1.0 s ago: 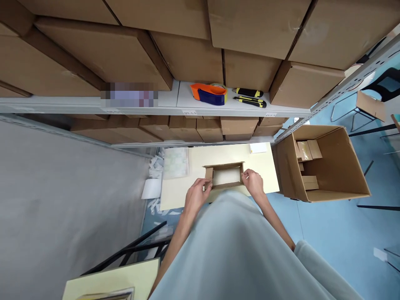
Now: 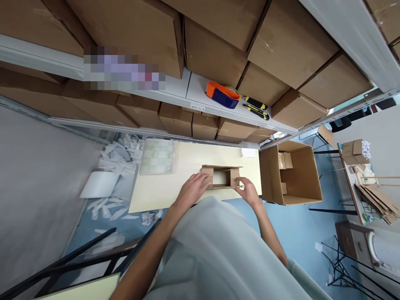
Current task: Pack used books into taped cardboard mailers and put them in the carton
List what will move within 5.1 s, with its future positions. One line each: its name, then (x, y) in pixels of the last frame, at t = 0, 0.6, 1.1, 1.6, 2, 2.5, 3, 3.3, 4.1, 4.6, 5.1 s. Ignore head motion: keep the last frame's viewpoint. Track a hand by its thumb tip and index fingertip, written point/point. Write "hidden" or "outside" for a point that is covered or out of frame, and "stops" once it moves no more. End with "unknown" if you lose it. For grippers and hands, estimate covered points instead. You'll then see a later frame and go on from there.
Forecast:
orange and blue tape dispenser: (223, 95) (223, 95) (223, 95) (223, 95) (223, 95) (223, 95) (223, 95) (223, 95) (224, 111) (231, 161) (229, 177)
left hand: (211, 183)/(211, 178) (205, 177)/(209, 170) (202, 180)/(201, 178) (195, 184)/(193, 181) (207, 180)/(203, 178) (209, 178)/(206, 175) (205, 174)/(203, 171) (211, 144)/(210, 138) (219, 135)/(219, 128) (225, 177)/(224, 172) (217, 186)/(212, 169)
right hand: (234, 185)/(234, 178) (240, 178)/(238, 171) (235, 178)/(234, 177) (231, 181)/(230, 180) (239, 181)/(237, 181) (237, 179)/(237, 180) (237, 176)/(237, 176) (238, 136)/(237, 133) (223, 120)/(222, 116) (230, 173)/(224, 166) (225, 192)/(222, 188)

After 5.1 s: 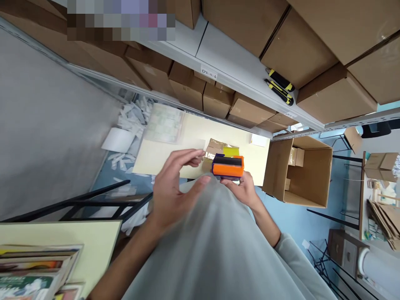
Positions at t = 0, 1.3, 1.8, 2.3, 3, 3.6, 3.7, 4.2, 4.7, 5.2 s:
small brown cardboard mailer box: (216, 152) (216, 152) (216, 152) (216, 152) (216, 152) (209, 152) (213, 152) (227, 156) (237, 159) (241, 161)
orange and blue tape dispenser: (228, 165) (233, 187) (225, 192) (223, 190) (238, 172) (239, 164) (239, 164) (239, 164) (251, 172) (264, 177)
left hand: (209, 173)/(206, 151) (204, 198)/(217, 201) (200, 194)/(207, 198) (204, 177)/(203, 181) (191, 155)/(190, 158) (207, 152)/(204, 154) (208, 154)/(204, 152) (214, 154)/(215, 157) (214, 152)/(211, 150) (220, 154)/(216, 151)
right hand: (218, 182)/(218, 175) (236, 189)/(234, 197) (225, 200)/(227, 200) (219, 201)/(228, 198) (230, 177)/(242, 179) (231, 168)/(242, 172) (231, 168)/(243, 171) (234, 168)/(245, 172) (251, 174)/(258, 178) (268, 179)/(273, 183)

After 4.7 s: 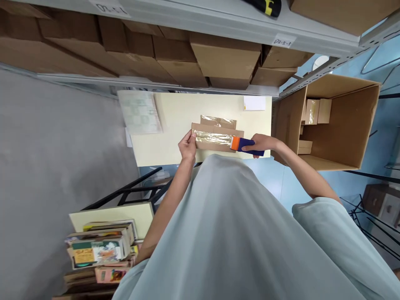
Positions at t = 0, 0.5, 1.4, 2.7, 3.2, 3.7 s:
small brown cardboard mailer box: (215, 137) (223, 137) (224, 137) (202, 147) (218, 141) (222, 138)
orange and blue tape dispenser: (246, 146) (266, 149) (250, 143) outside outside outside
left hand: (196, 131)/(194, 129) (203, 132)/(200, 129) (204, 132)/(202, 130) (158, 89)/(150, 63) (202, 142)/(196, 134) (214, 137)/(208, 133)
right hand: (238, 152)/(251, 154) (262, 154)/(272, 157) (251, 149)/(254, 149) outside (240, 145)/(250, 136) (237, 138)/(242, 131)

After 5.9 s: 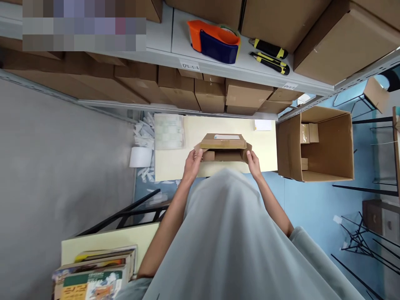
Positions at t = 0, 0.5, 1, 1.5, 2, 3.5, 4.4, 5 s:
left hand: (201, 150)/(201, 148) (208, 156)/(199, 144) (210, 161)/(204, 148) (217, 154)/(209, 142) (209, 152)/(205, 144) (197, 146)/(197, 149) (161, 136)/(159, 132) (162, 138)/(160, 134)
right hand: (248, 151)/(245, 155) (246, 147)/(247, 147) (241, 135)/(240, 133) (236, 137)/(239, 137) (239, 140)/(240, 139) (239, 140)/(241, 137) (182, 131)/(185, 134) (180, 133)/(181, 135)

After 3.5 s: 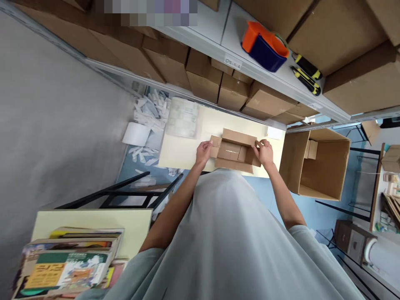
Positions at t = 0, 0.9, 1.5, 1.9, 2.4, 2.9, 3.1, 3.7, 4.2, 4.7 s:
thin pale green book in plastic sleeve: (183, 118) (187, 120) (185, 119) (181, 111) (245, 123) (250, 154) (243, 153) (232, 152) stops
left hand: (212, 141)/(210, 144) (175, 121)/(173, 117) (175, 124)/(174, 119) (177, 120)/(178, 119) (211, 140)/(208, 131) (218, 147)/(215, 147) stops
right hand: (254, 144)/(255, 142) (197, 122)/(199, 125) (195, 123)/(195, 125) (184, 109)/(182, 110) (253, 135)/(253, 138) (262, 160)/(263, 162) (253, 159)/(255, 161) (244, 156)/(243, 159) (241, 159)/(239, 161) (243, 151)/(239, 151)

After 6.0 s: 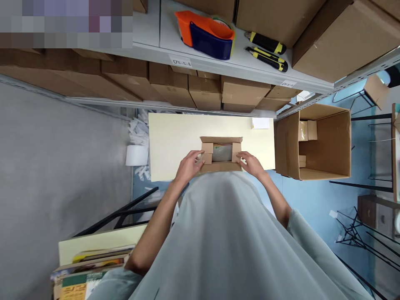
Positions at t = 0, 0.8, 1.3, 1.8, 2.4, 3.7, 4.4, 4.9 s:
orange and blue tape dispenser: (206, 35) (206, 35) (206, 35) (206, 35) (202, 33) (219, 168) (223, 173) (213, 159)
left hand: (203, 160)/(205, 152) (202, 158)/(202, 151) (201, 158)/(201, 152) (198, 140)/(200, 136) (182, 77)/(187, 68) (202, 166)/(204, 161) (200, 169)/(201, 171) (184, 159)/(187, 160)
right hand: (239, 160)/(235, 157) (237, 160)/(235, 156) (237, 162)/(236, 157) (233, 142)/(231, 138) (211, 45)/(214, 28) (221, 181)/(224, 170) (221, 181)/(233, 175) (210, 164)/(228, 161)

